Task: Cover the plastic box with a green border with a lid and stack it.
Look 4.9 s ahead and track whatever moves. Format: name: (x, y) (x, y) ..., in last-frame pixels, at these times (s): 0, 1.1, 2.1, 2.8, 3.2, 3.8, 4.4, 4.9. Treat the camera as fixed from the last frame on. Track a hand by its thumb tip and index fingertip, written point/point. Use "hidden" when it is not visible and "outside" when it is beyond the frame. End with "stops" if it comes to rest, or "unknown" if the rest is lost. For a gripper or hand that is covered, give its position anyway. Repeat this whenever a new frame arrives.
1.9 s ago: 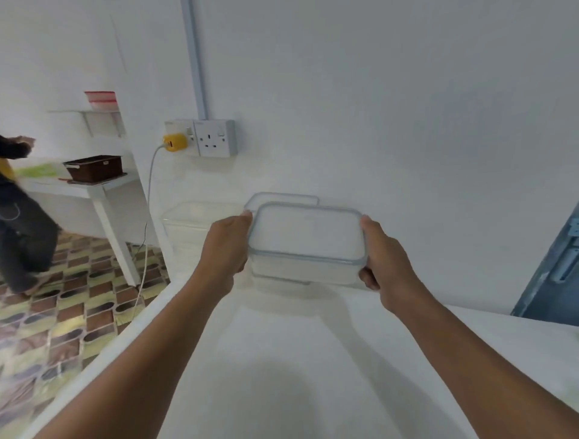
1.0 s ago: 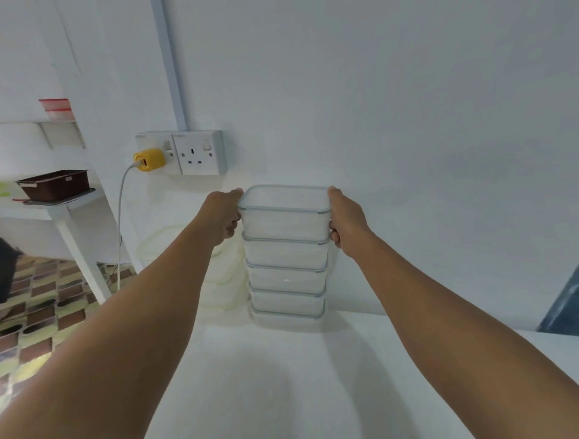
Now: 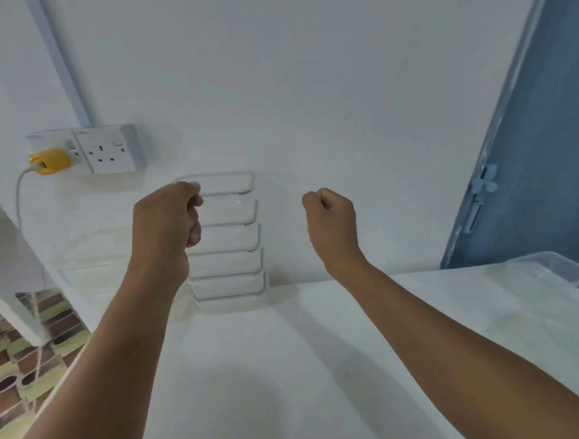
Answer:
clear plastic box: hidden (569, 331) (431, 331) (365, 361) (363, 370) stops
green-rimmed plastic lid: hidden (537, 347) (537, 347) (537, 347) (537, 347) (537, 347) (537, 347) (523, 345)
left hand: (191, 187)/(193, 199) (524, 270)/(521, 278) (379, 298)/(375, 315) (313, 337)/(313, 370) (313, 345)/(312, 377) (333, 311)/(326, 336) (503, 316)/(487, 313) (488, 299)/(474, 303)
right hand: (305, 198)/(321, 213) outside (481, 311)/(485, 340) (404, 325)/(418, 355) (402, 333)/(421, 361) (451, 344)/(458, 366) outside outside

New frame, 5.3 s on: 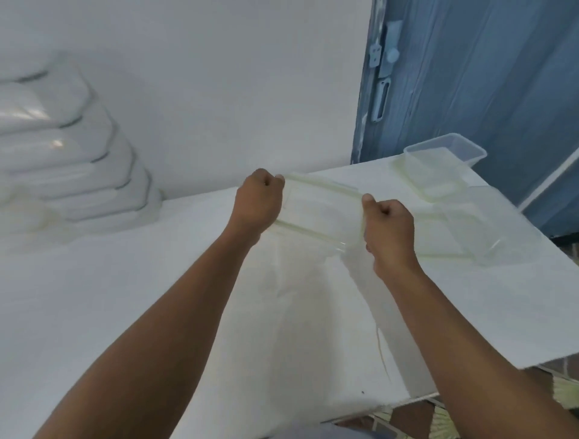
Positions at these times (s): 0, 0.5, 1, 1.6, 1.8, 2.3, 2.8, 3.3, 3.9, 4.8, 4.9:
clear plastic box: (244, 276) (244, 276) (244, 276) (244, 276) (244, 276) (242, 274) (243, 275) (247, 273) (243, 280) (235, 282) (234, 282)
green-rimmed plastic lid: (320, 210) (239, 242) (238, 271) (234, 269) (234, 269) (233, 269) (234, 269) (238, 268) (235, 277) (226, 279) (224, 279)
left hand: (276, 174)/(275, 189) (180, 217)/(183, 235) (187, 256)/(191, 273) (185, 241)/(185, 247) (212, 263)/(195, 221) (238, 315)/(221, 238) (239, 313)/(221, 237) (237, 301)/(224, 239) (196, 294)/(229, 258) (248, 350)/(217, 255) (246, 347)/(217, 255)
right hand: (369, 193)/(372, 214) (282, 212)/(291, 230) (275, 237)/(281, 250) (271, 221)/(278, 214) (238, 256)/(247, 204) (244, 318)/(238, 234) (244, 307)/(236, 233) (245, 297)/(238, 235) (245, 347)/(234, 258) (233, 338)/(221, 272) (234, 335)/(224, 266)

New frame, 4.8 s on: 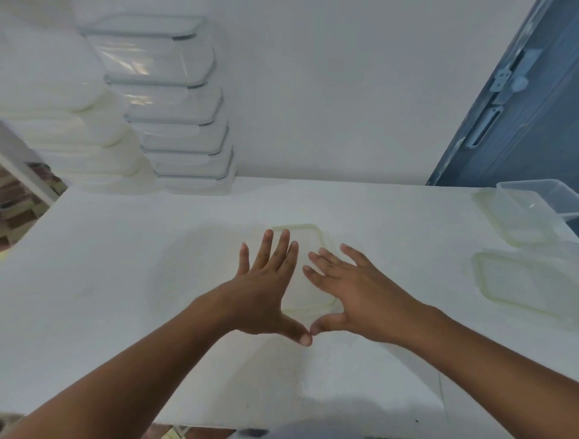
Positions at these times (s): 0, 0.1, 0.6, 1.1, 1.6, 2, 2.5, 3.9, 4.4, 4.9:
left hand: (314, 343)/(296, 242) (312, 340)/(295, 242) (304, 338)/(303, 242) (301, 316)/(308, 245) (289, 321)/(309, 255) (246, 268)/(284, 259) (268, 278)/(288, 255) (279, 302)/(277, 268) unknown
right hand: (305, 327)/(299, 260) (306, 325)/(303, 255) (304, 326)/(309, 244) (307, 313)/(312, 250) (307, 325)/(307, 252) (306, 344)/(298, 268) (305, 332)/(299, 260) (318, 299)/(319, 264) (236, 338)/(222, 305) (322, 274)/(316, 263)

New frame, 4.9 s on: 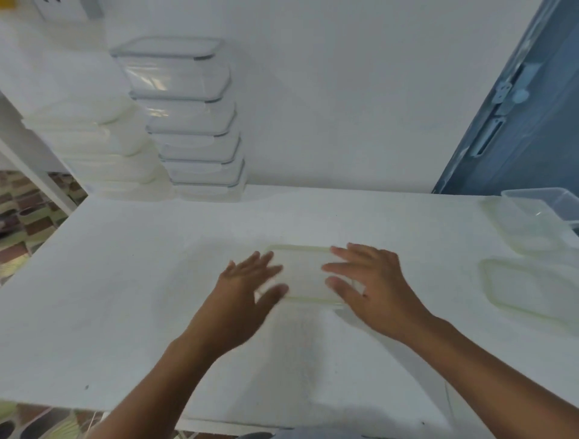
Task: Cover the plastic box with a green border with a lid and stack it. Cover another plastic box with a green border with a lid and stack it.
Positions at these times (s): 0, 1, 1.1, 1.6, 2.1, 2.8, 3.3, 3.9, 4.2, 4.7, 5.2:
clear plastic box: (306, 277) (307, 211) (303, 189) (294, 174) (293, 179) stops
green-rimmed plastic lid: (306, 272) (306, 195) (303, 178) (293, 167) (293, 172) stops
clear plastic box: (541, 211) (541, 211) (541, 211) (541, 211) (541, 211) (541, 211) (541, 211) (539, 206) (538, 197) (438, 214) (336, 270)
left hand: (292, 283)/(285, 263) (247, 173)/(249, 191) (250, 161)/(253, 176) (255, 169)/(264, 171) (260, 170)/(262, 171) (286, 231)/(293, 238) (457, 235)/(463, 243) (548, 211)/(515, 193) (531, 200)/(495, 182) (400, 212)/(374, 195) (281, 237)/(280, 260)
right hand: (329, 275)/(323, 265) (360, 180)/(350, 183) (350, 163)/(342, 171) (329, 161)/(331, 173) (323, 162)/(318, 174) (371, 261)/(358, 256) (524, 223)/(513, 219) outside (566, 183)/(576, 193) (476, 199)/(480, 199) (388, 235)/(386, 265)

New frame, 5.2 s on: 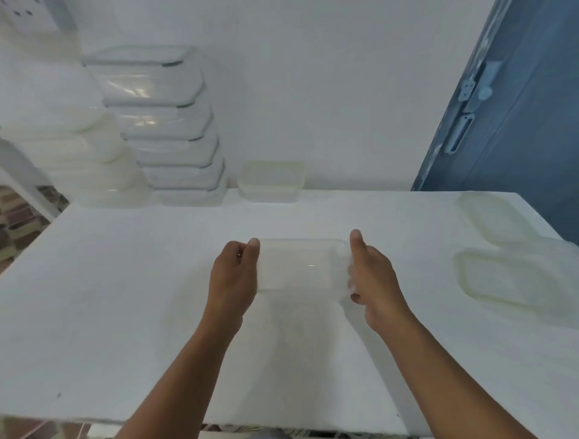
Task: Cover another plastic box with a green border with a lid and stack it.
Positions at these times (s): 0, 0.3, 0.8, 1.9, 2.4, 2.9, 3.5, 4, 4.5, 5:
clear plastic box: (303, 266) (296, 291) (297, 288) (476, 265) (476, 265) (476, 265) (476, 265) (476, 265) (476, 265) (297, 292)
green-rimmed plastic lid: (509, 281) (509, 281) (509, 281) (511, 282) (475, 276) (469, 274) (481, 227) (362, 217) (298, 279) (300, 290)
left hand: (253, 237)/(254, 260) (248, 259)/(252, 282) (250, 262)/(247, 285) (468, 266)/(450, 265) (439, 264)/(417, 248) (432, 266)/(416, 254) (425, 219)/(417, 210) (300, 180)/(295, 199) (256, 249)/(253, 261) (259, 258)/(271, 264)
right hand: (357, 231)/(358, 261) (349, 257)/(351, 287) (345, 260)/(356, 287) (505, 284)/(497, 276) (523, 291)/(513, 283) (516, 290)/(513, 275) (553, 214)/(544, 233) (435, 175)/(431, 211) (341, 250)/(361, 278) (346, 263)/(329, 265)

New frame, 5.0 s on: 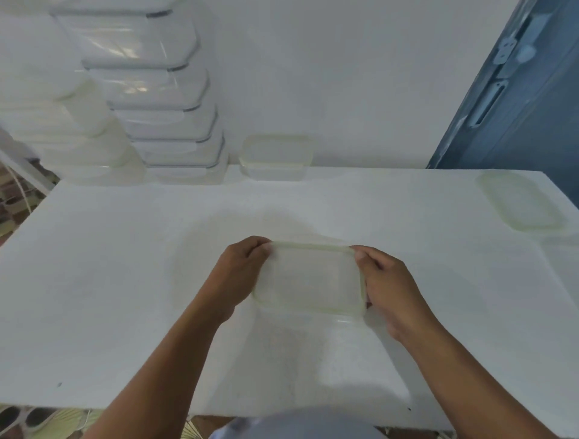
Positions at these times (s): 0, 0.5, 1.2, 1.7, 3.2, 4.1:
clear plastic box: (309, 286) (318, 296) (328, 264) (332, 265) (336, 257) (336, 257)
green-rimmed plastic lid: (309, 278) (316, 290) (328, 257) (331, 259) (336, 252) (335, 252)
left hand: (265, 244)/(278, 250) (274, 255)/(286, 258) (303, 224)/(292, 206) (345, 320)/(327, 231) (337, 309)/(322, 241) (341, 301)/(321, 239)
right hand: (359, 250)/(341, 253) (363, 265)/(346, 270) (358, 227)/(357, 213) (348, 311)/(341, 220) (386, 240)/(339, 205) (344, 298)/(344, 236)

